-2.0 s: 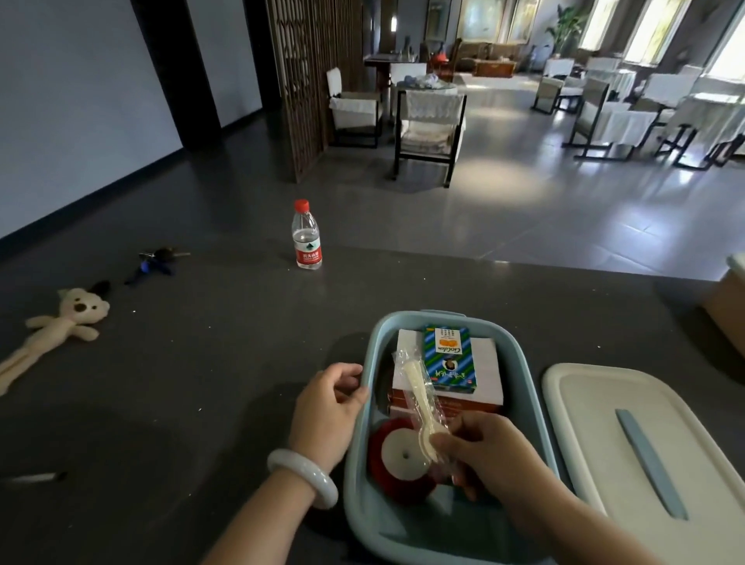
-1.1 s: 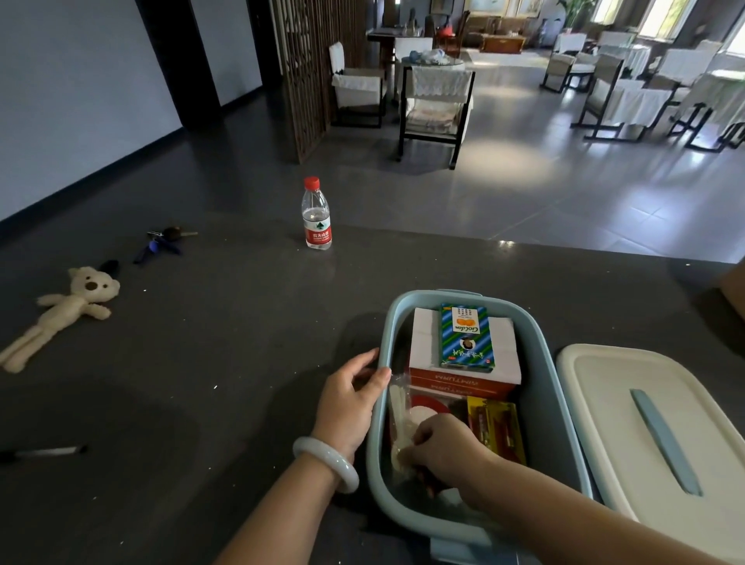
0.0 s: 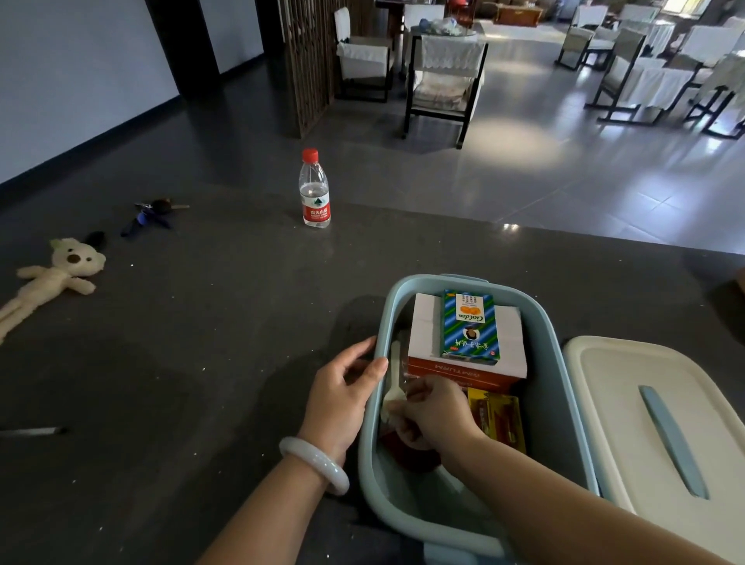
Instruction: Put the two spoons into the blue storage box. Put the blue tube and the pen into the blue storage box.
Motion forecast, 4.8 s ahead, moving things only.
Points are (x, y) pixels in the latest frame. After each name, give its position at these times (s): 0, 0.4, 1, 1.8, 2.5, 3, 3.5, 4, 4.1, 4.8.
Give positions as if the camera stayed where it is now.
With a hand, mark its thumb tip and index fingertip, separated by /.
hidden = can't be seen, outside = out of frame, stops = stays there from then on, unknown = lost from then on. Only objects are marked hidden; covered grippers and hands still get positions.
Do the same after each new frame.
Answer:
plastic spoons in clear wrapper: (395, 384) (392, 375) (395, 352) (396, 352) hidden hidden hidden hidden hidden hidden
black and clear pen: (29, 431) (29, 431) (29, 431) (29, 431) (29, 431) (29, 431) (29, 431) outside outside outside
green and blue striped card box: (469, 326) (469, 326) (469, 326) (469, 326) (471, 320) (449, 332) stops
left hand: (386, 359)/(379, 335) (385, 362)/(381, 337) (385, 365)/(384, 340) (383, 365)/(384, 341) (371, 365)/(370, 357) (182, 424)/(176, 416) outside outside outside outside
right hand: (387, 405)/(402, 393) (380, 392)/(386, 392) (382, 386)/(384, 369) (381, 385)/(386, 372) (400, 355)/(402, 341) (162, 411)/(165, 392) outside/(3, 439) outside/(4, 454) outside outside

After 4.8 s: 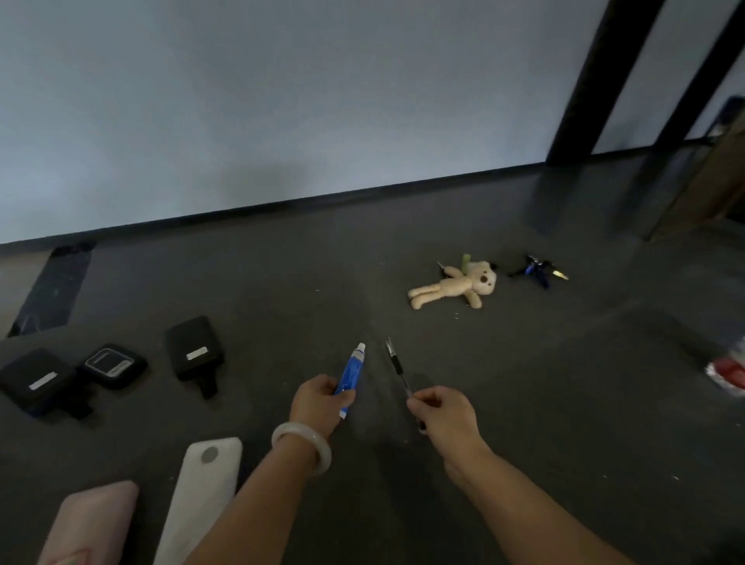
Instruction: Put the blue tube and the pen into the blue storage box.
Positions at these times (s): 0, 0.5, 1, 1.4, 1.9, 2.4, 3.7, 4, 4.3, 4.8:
black and clear pen: (403, 379) outside outside outside outside outside hidden hidden hidden hidden
blue tube: (350, 377) (637, 484) outside outside outside outside outside outside outside outside
left hand: (351, 392)/(346, 391) (639, 513)/(636, 512) outside outside outside outside outside outside outside outside
right hand: (412, 399)/(410, 397) outside outside outside outside outside outside outside outside outside

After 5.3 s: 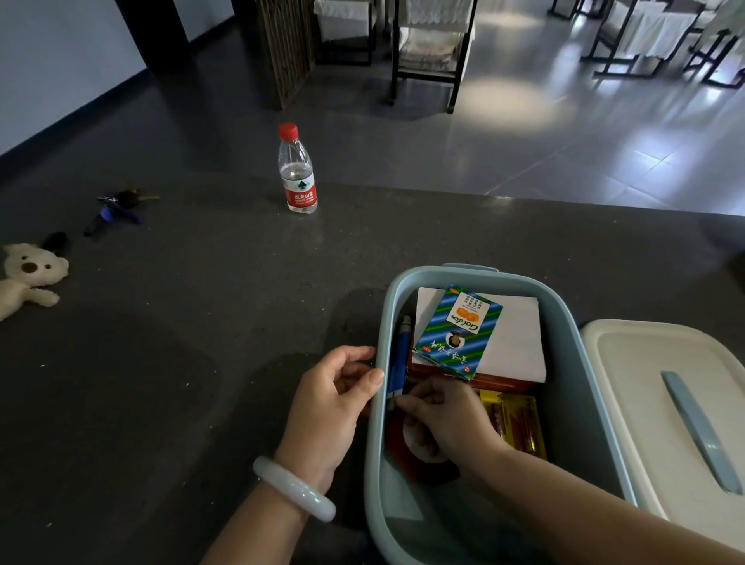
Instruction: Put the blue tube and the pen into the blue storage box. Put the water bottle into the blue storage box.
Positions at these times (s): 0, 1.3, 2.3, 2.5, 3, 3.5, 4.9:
water bottle with red cap: (297, 170) (297, 170) (297, 170) (297, 170) (297, 170) (297, 170) (365, 143)
left hand: (380, 373)/(377, 351) (390, 351)/(380, 323) (251, 367)/(245, 346) (120, 419)/(108, 401) (16, 447)/outside (227, 297)/(211, 274) (312, 292)/(305, 284)
right hand: (394, 395)/(403, 400) (454, 359)/(488, 289) (291, 348)/(283, 318) (180, 382)/(171, 350) (114, 340)/(119, 310) (289, 261)/(295, 246) (356, 186)/(361, 179)

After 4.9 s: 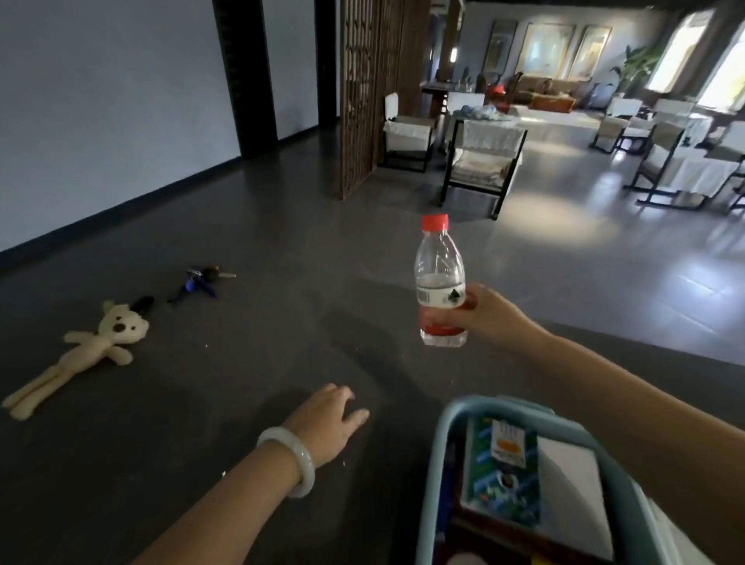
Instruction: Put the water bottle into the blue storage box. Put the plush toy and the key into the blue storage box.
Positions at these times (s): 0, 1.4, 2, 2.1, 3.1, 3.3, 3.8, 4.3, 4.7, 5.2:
water bottle with red cap: (440, 283) outside outside outside outside outside outside stops
left hand: (366, 407)/(358, 393) (441, 514)/(440, 471) (441, 514)/(439, 476) (442, 516)/(440, 477) (441, 517)/(437, 476) (442, 516)/(440, 479) (409, 508)/(417, 501) (143, 501)/(152, 512) (94, 426)/(100, 423) (122, 354)/(95, 321)
right hand: (425, 316)/(429, 308) outside outside outside outside outside (445, 548)/(438, 523) (220, 459)/(225, 452) (165, 379)/(171, 375) (199, 360)/(204, 339)

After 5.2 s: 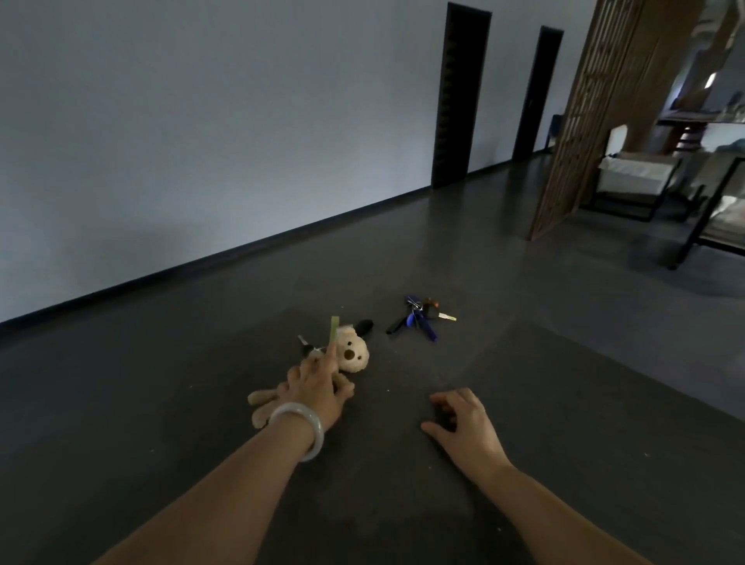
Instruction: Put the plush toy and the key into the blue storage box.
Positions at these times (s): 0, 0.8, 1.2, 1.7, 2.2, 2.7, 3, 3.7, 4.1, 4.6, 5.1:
beige plush bear keychain: (320, 373) (342, 362) (343, 373) (311, 395) outside hidden hidden hidden hidden hidden hidden
bunch of keys with blue fobs: (419, 316) (419, 316) (409, 338) (426, 409) (464, 561) outside hidden hidden hidden hidden hidden
left hand: (348, 386)/(333, 340) (349, 387)/(341, 353) (349, 389)/(339, 354) (348, 400)/(337, 365) outside/(343, 525) outside unknown
right hand: (423, 424)/(428, 396) (395, 337)/(430, 298) (421, 340)/(423, 328) (432, 425)/(437, 410) outside/(472, 554) outside unknown

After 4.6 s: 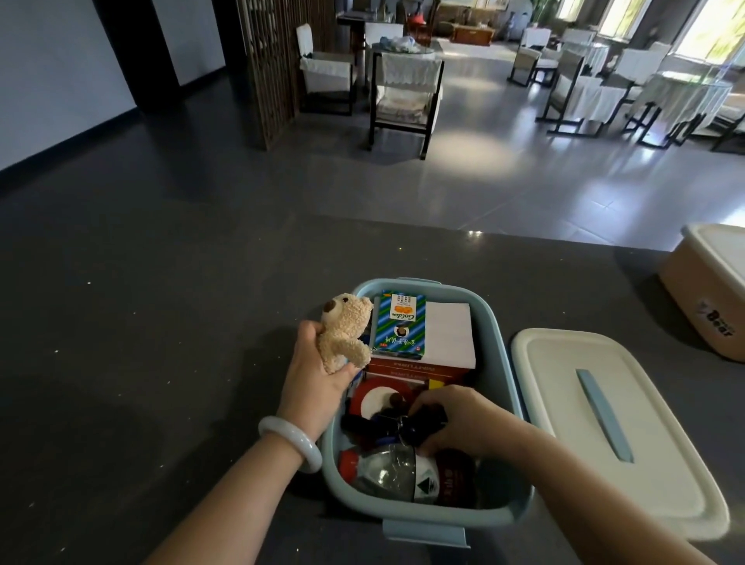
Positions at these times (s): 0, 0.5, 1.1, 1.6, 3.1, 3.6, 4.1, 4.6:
beige plush bear keychain: (342, 339) (345, 339) (322, 298) (445, 286) (439, 402) (432, 407) (420, 418) (417, 419)
left hand: (357, 359)/(336, 336) (356, 358)/(337, 337) (354, 320)/(316, 263) (382, 271)/(381, 215) (395, 397)/(400, 377) (390, 418)/(402, 360) (381, 425)/(373, 388) (379, 437)/(388, 389)
right hand: (417, 447)/(404, 414) (428, 434)/(414, 406) (312, 256)/(311, 261) (429, 247)/(382, 221) (413, 384)/(405, 339) (430, 420)/(416, 378) (444, 439)/(426, 400) (453, 434)/(430, 392)

